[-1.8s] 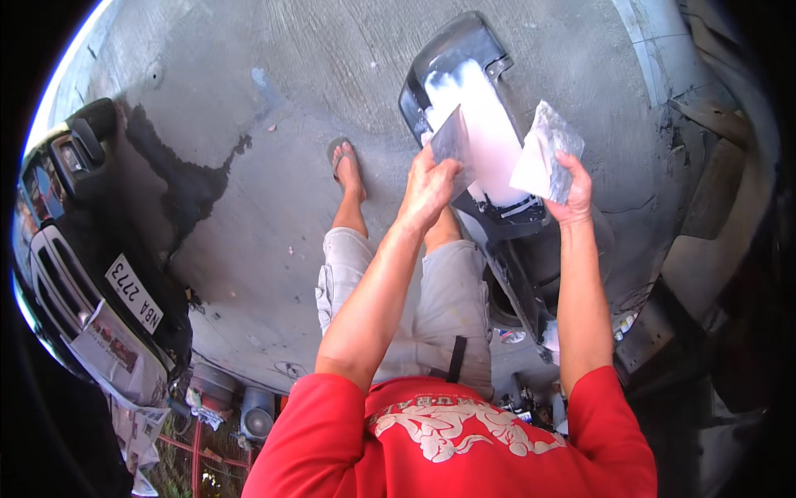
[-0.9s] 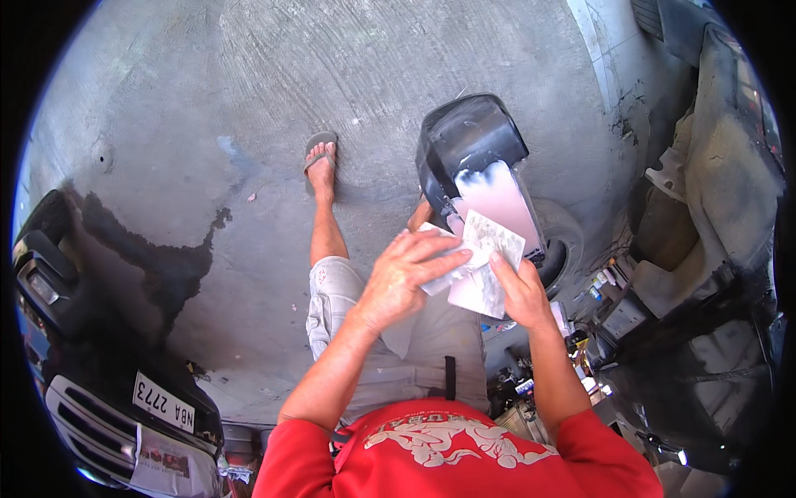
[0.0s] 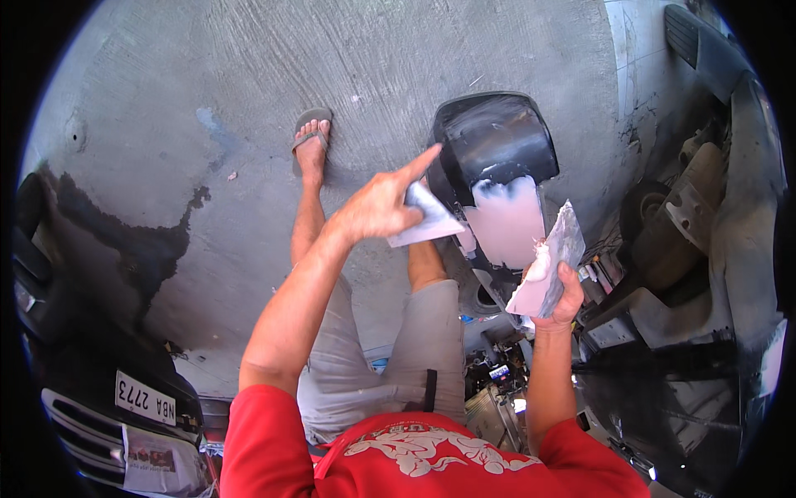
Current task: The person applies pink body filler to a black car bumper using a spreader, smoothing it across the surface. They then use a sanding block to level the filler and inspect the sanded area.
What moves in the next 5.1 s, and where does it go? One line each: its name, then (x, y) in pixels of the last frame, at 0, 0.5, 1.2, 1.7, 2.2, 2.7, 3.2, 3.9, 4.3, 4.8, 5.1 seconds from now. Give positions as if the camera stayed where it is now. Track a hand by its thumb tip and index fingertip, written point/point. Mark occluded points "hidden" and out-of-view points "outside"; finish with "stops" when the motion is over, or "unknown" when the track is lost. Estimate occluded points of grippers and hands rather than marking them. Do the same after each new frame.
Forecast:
small metal spreader: (427, 215) (433, 190) (446, 203) (440, 127) (472, 163) (485, 160) (461, 124) (418, 125) (472, 229) (443, 280) (422, 140)
metal mixing plate with pink filler: (549, 265) (572, 218) (536, 207) (561, 222) (554, 223) (553, 220) (553, 218) (545, 216) (492, 236) (504, 244) (560, 223)
left hand: (413, 216)/(436, 156) (423, 200)/(462, 144) (443, 246)/(470, 227) (426, 138)/(446, 120) (446, 173)/(470, 149) (462, 178)/(483, 150) (442, 142)/(461, 117) (416, 126)/(424, 110) (453, 263)/(486, 220) (423, 301)/(459, 281) (417, 161)/(431, 132)
right hand: (567, 264)/(546, 242) (588, 219)/(566, 199) (542, 217)/(552, 189) (575, 225)/(562, 204) (569, 223)/(558, 203) (568, 220)/(554, 199) (568, 218)/(554, 197) (561, 221)/(550, 194) (504, 239)/(493, 216) (516, 258)/(523, 234) (574, 230)/(569, 205)

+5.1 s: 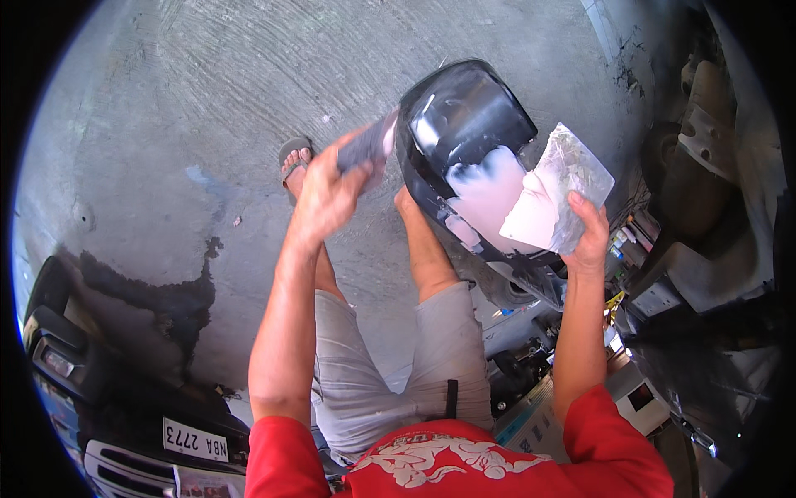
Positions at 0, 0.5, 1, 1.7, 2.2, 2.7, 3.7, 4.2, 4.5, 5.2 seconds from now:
small metal spreader: (368, 144) (472, 138) (416, 92) (402, 100) (464, 172) (399, 104) (451, 230) (395, 145) (419, 103) (450, 217)
metal mixing plate with pink filler: (557, 192) (548, 177) (548, 176) (552, 174) (550, 173) (552, 172) (544, 204) (544, 238) (523, 256) (532, 236)
left hand: (368, 168)/(376, 133) (458, 159)/(473, 124) (418, 98)/(421, 81) (397, 114)/(406, 94) (458, 203)/(462, 153) (385, 128)/(402, 97) (468, 248)/(469, 193) (386, 174)/(403, 136) (415, 127)/(427, 97) (444, 246)/(473, 204)
right hand: (575, 196)/(564, 168) (565, 179)/(548, 156) (566, 175)/(548, 153) (568, 172)/(549, 151) (571, 170)/(551, 150) (570, 170)/(550, 151) (560, 205)/(542, 176) (562, 230)/(534, 207) (538, 254)/(515, 222) (547, 230)/(526, 220)

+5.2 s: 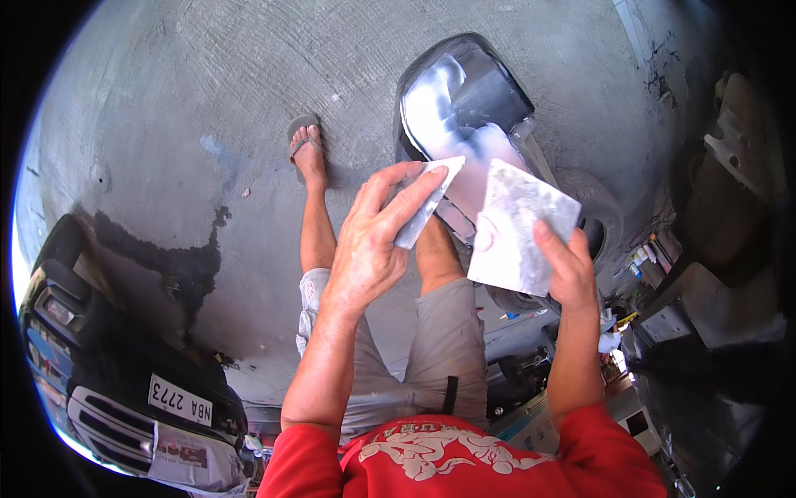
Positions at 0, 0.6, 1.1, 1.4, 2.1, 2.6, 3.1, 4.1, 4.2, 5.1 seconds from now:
small metal spreader: (427, 197) (436, 281) (421, 56) (486, 154) (392, 103) (422, 187) (397, 155) (389, 110) (391, 115) (310, 195)
metal mixing plate with pink filler: (522, 229) (474, 181) (527, 238) (534, 242) (532, 255) (521, 246) (522, 245) (522, 241) (522, 242) (495, 270)
left hand: (419, 229)/(452, 184) (418, 310)/(454, 296) (405, 83)/(426, 49) (438, 158)/(477, 117) (387, 117)/(396, 98) (403, 187)/(416, 157) (384, 169)/(394, 139) (383, 127)/(388, 108) (389, 133)/(395, 112) (308, 210)/(310, 184)
right hand: (539, 223)/(517, 210) (492, 199)/(470, 165) (540, 245)/(522, 200) (549, 250)/(531, 209) (543, 260)/(532, 219) (533, 254)/(521, 208) (535, 249)/(526, 207) (536, 247)/(527, 206) (533, 247)/(525, 206) (521, 260)/(488, 232)

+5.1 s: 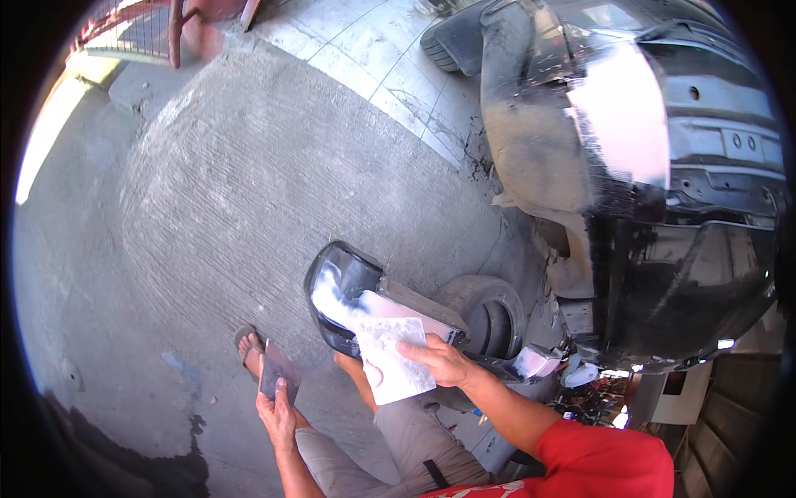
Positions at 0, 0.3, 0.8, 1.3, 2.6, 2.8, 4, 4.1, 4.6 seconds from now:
small metal spreader: (279, 372) (323, 398) (242, 443) outside (465, 438) (439, 438) (569, 454) (574, 457) (578, 481)
metal mixing plate with pink filler: (394, 359) (349, 373) (444, 416) outside outside outside (568, 495) (569, 492) (599, 460)
left hand: (281, 382)/(276, 366) (320, 409)/(331, 391) (233, 453)/(254, 435) outside (472, 435)/(464, 435) (443, 438)/(439, 434) (567, 457)/(569, 455) (573, 458)/(576, 457) (575, 486)/(578, 483)
right hand: (400, 345)/(382, 344) (352, 371)/(345, 359) (458, 431)/(433, 401) outside outside outside (570, 497)/(566, 495) (571, 494)/(567, 492) (603, 461)/(598, 457)

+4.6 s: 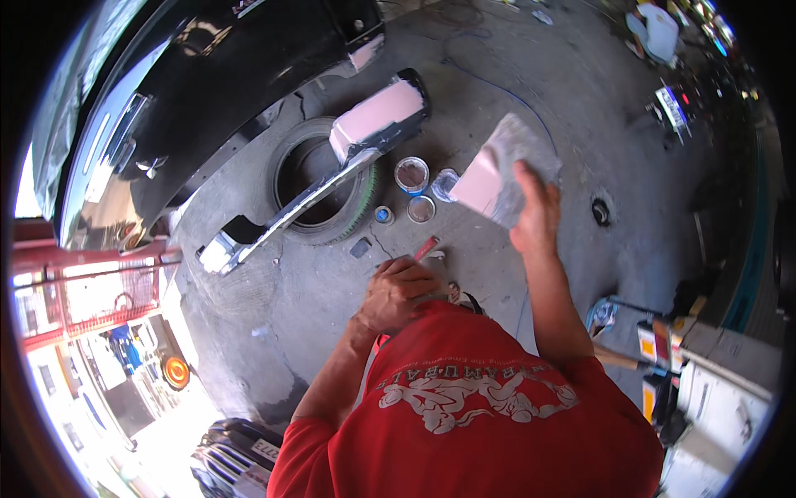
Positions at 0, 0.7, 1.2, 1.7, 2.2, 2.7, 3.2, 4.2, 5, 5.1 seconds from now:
small metal spreader: (427, 276) (443, 128) (451, 145) (443, 129) (386, 79) (370, 68) (373, 60) (372, 56) (379, 55) (383, 59)
metal mixing plate with pink filler: (506, 172) (556, 57) (458, 8) (441, 36) (405, 37) stops
left hand: (415, 294)/(435, 282) (440, 136)/(444, 118) (456, 147)/(442, 145) (445, 129)/(437, 132) (398, 78)/(382, 80) (384, 60)/(363, 62) (387, 54)/(365, 56) (386, 48)/(365, 50) (391, 54)/(372, 53) (394, 56)/(374, 55)
right hand: (527, 164)/(517, 161) (553, 66)/(545, 67) (464, 10)/(457, 12) (447, 25)/(442, 19) (402, 29)/(396, 36) stops

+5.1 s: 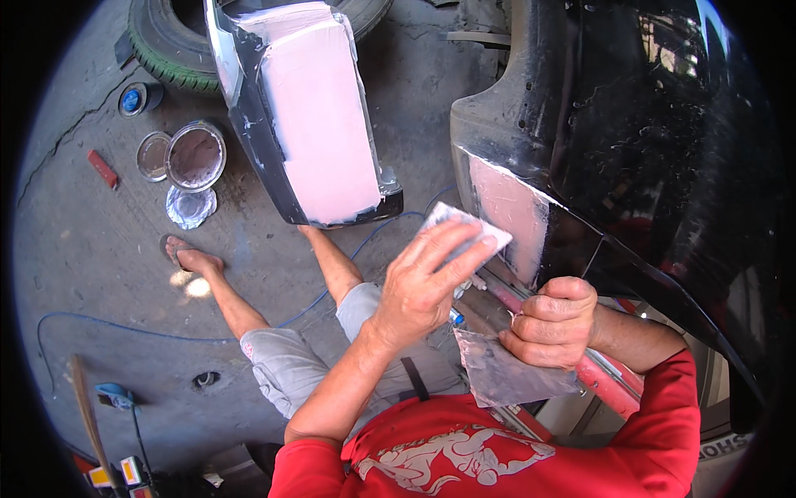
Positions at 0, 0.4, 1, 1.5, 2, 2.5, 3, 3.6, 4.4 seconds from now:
small metal spreader: (464, 243) (473, 202) (453, 193) (487, 223) (449, 224) (483, 218) (454, 184) (493, 230) (454, 219)
metal mixing plate with pink filler: (510, 370) (511, 375) (510, 369) (510, 381) (509, 369) (510, 373) (506, 362) (514, 388) (510, 371)
left hand: (454, 270)/(491, 238) (463, 241)/(499, 189) (445, 226)/(468, 169) (485, 254)/(524, 230) (446, 257)/(486, 225) (478, 259)/(510, 219) (444, 207)/(455, 152) (491, 254)/(528, 209) (446, 254)/(476, 209)
right hand: (522, 349)/(514, 333) (519, 339)/(515, 333) (520, 335)/(514, 330) (518, 333)/(517, 335) (521, 341)/(517, 331) stops

